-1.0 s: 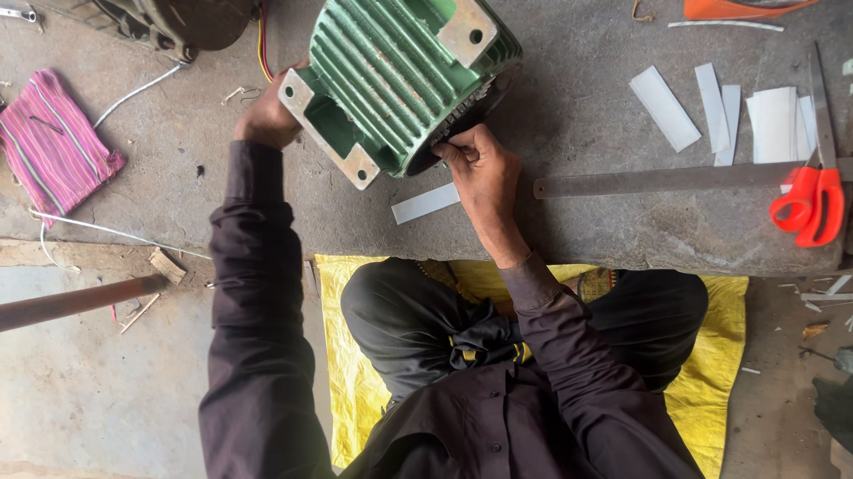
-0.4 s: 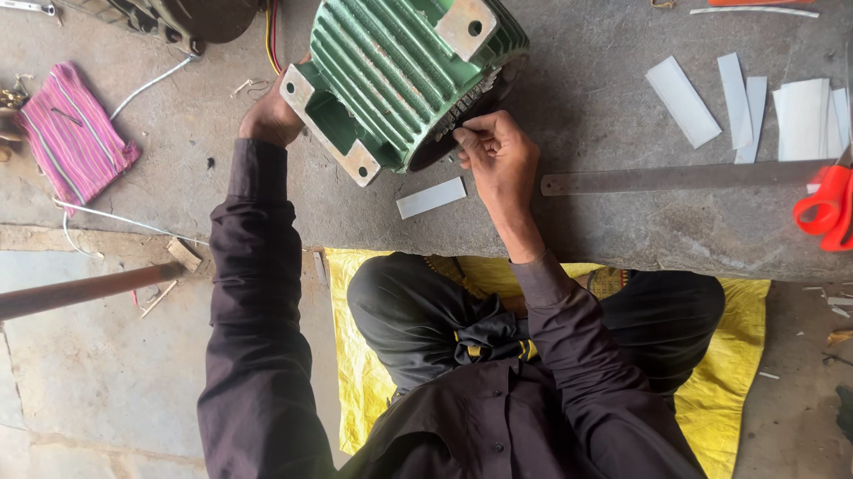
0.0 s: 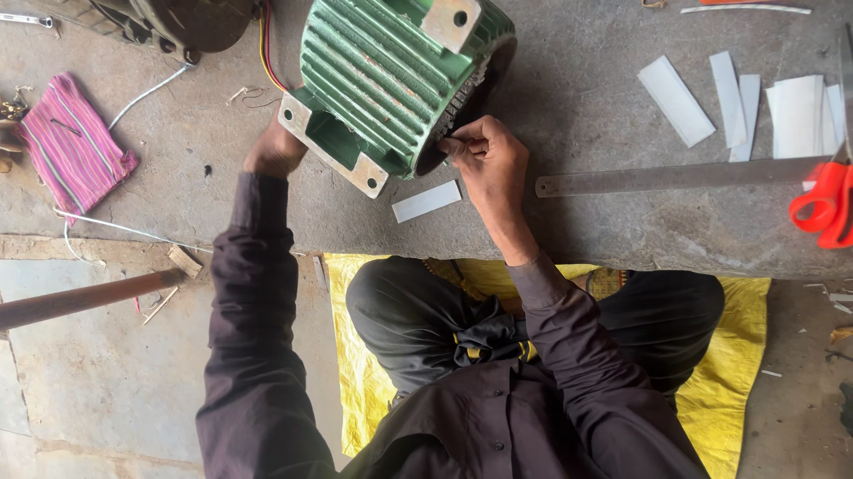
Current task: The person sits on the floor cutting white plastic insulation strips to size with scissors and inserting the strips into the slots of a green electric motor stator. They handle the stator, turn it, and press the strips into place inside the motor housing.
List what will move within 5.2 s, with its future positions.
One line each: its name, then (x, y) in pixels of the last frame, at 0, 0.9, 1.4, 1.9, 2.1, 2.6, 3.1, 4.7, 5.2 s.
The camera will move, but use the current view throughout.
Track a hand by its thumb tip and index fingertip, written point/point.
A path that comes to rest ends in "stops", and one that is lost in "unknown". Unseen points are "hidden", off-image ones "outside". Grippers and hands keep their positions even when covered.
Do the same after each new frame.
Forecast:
green electric motor stator: (397, 84) (501, 23) outside outside (500, 7) outside (486, 19) (444, 90) (420, 117)
left hand: (330, 116)/(341, 92) (399, 172)/(403, 134) (425, 175)/(403, 137) (423, 176)/(404, 136) (421, 174)/(403, 133) (419, 174)/(407, 131) (405, 172)/(393, 128) (315, 145)/(296, 108) unknown
right hand: (442, 141)/(455, 139) (596, 67)/(613, 32) (636, 52)/(647, 25) (641, 62)/(645, 41) (617, 78)/(614, 47) (654, 85)/(655, 53) (596, 106)/(603, 57) (448, 182)/(447, 150) (449, 180)/(446, 149)

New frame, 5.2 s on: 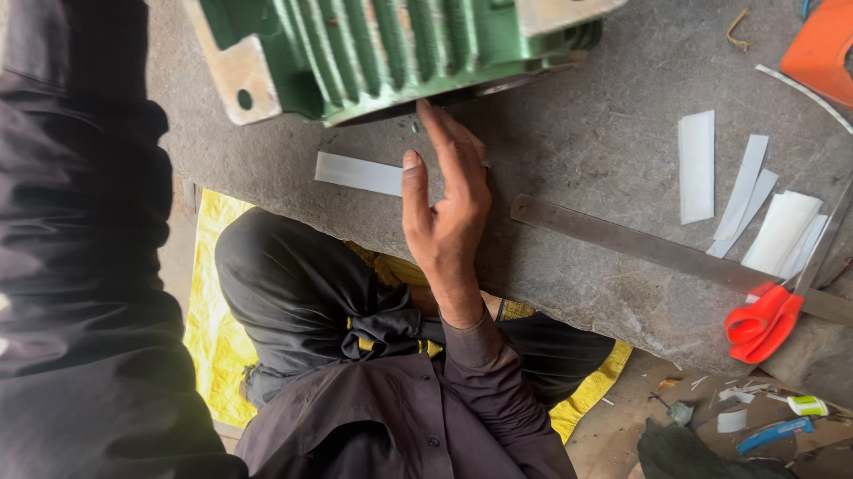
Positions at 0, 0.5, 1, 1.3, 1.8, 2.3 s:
green electric motor stator: (404, 47) (392, 47) (363, 40) (368, 36) (364, 28) (356, 23)
right hand: (412, 154)/(423, 111) (411, 154)/(422, 112) (433, 105)/(436, 98) (430, 104)/(436, 100) (478, 121)/(473, 120) (487, 118)/(485, 107)

